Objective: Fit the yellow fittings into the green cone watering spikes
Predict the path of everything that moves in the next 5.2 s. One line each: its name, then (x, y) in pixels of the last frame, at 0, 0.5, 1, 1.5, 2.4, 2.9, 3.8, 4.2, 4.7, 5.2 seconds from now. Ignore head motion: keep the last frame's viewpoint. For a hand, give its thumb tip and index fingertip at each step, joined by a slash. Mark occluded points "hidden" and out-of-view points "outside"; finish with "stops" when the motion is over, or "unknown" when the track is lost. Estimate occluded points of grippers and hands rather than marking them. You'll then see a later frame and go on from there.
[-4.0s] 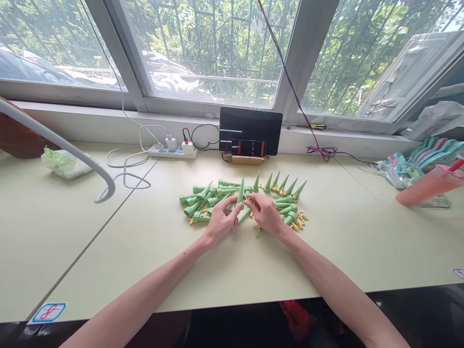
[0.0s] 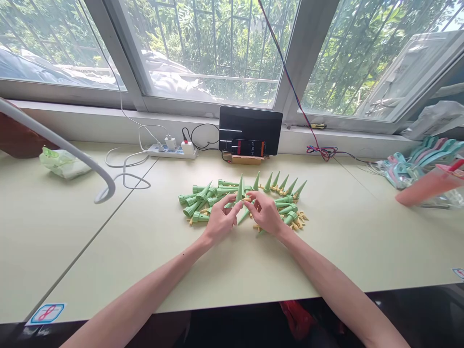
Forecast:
green cone watering spike: (240, 192) (240, 193) (242, 194) (243, 198) (240, 201) (241, 205) (241, 208) (240, 206) (241, 203) (241, 198)
left hand: (244, 203)/(243, 199) (244, 204)/(244, 200) (244, 206)/(242, 197) (244, 207)/(247, 198) (239, 197)/(238, 201) (241, 199)/(238, 200) (241, 202)/(242, 194) (241, 203)/(243, 195) (242, 204)/(243, 193) (233, 193)/(236, 208)
right hand: (246, 203)/(245, 196) (247, 203)/(244, 201) (247, 203)/(246, 208) (248, 204)/(246, 209) (248, 202)/(245, 203) (249, 202)/(246, 205) (249, 202)/(247, 206) (249, 203)/(248, 209) (248, 203)/(249, 210) (250, 201)/(247, 206)

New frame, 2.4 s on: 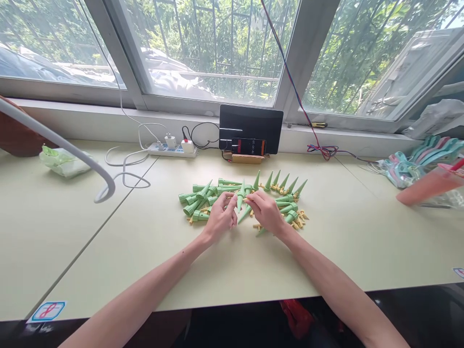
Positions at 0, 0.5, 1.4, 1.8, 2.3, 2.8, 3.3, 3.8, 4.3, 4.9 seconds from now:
left hand: (239, 197)/(238, 200) (241, 199)/(238, 200) (241, 202)/(242, 194) (241, 202)/(243, 194) (242, 203)/(243, 192) (233, 192)/(236, 207) (238, 194)/(240, 215) (240, 197)/(238, 210) (242, 201)/(244, 202) (244, 204)/(245, 195)

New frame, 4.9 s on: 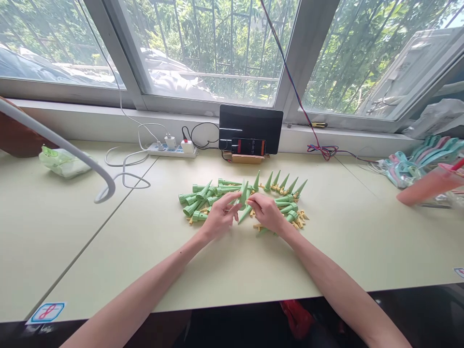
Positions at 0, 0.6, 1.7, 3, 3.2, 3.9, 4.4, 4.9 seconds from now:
green cone watering spike: (244, 195) (242, 194) (241, 200) (244, 207) (244, 204) (243, 200) stops
left hand: (244, 205)/(245, 195) (238, 195)/(238, 220) (240, 198)/(245, 215) (246, 206)/(241, 211) (244, 206)/(239, 211) (243, 205)/(243, 207) (236, 192)/(243, 217) (236, 194)/(246, 218)

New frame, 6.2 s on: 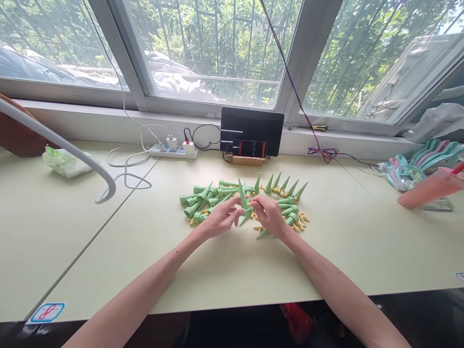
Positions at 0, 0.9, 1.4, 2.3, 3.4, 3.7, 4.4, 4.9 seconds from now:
green cone watering spike: (243, 197) (244, 198) (244, 200) (246, 210) (244, 206) stops
left hand: (245, 210)/(251, 202) (242, 210)/(251, 197) (243, 206)/(246, 191) (244, 202)/(243, 215) (246, 212)/(247, 203) (238, 212)/(250, 203) (241, 196)/(245, 224) (244, 201)/(246, 222)

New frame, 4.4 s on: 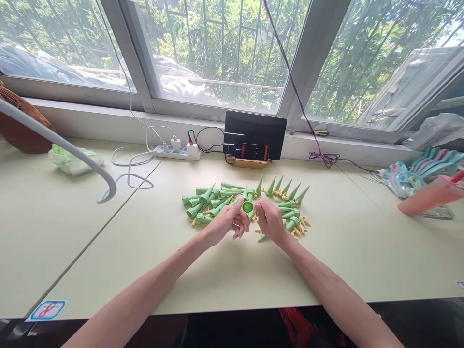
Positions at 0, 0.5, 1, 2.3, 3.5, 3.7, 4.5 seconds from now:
green cone watering spike: (248, 206) (249, 208) (248, 207) (249, 205) (248, 217) (248, 214) (249, 211)
left hand: (244, 198)/(247, 226) (247, 203)/(248, 224) (252, 212)/(247, 221) (247, 210)/(250, 197) (251, 210)/(243, 209) (251, 212)/(244, 207) (243, 215)/(252, 208)

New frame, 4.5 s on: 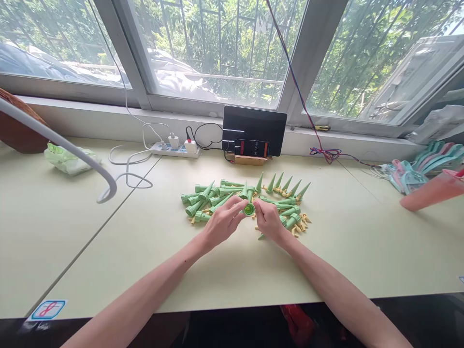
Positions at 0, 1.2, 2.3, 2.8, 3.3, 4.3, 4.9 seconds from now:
green cone watering spike: (249, 209) (245, 198) (241, 213) stops
left hand: (243, 213)/(251, 206) (244, 204)/(246, 192) (247, 201)/(243, 201) (245, 200)/(243, 210) (244, 197)/(239, 209) (245, 202)/(243, 198) (244, 201)/(244, 195)
right hand: (255, 202)/(260, 215) (252, 202)/(252, 211) (247, 206)/(249, 214) (248, 209)/(247, 215) (248, 206)/(248, 211) (248, 201)/(252, 213) (249, 201)/(251, 212)

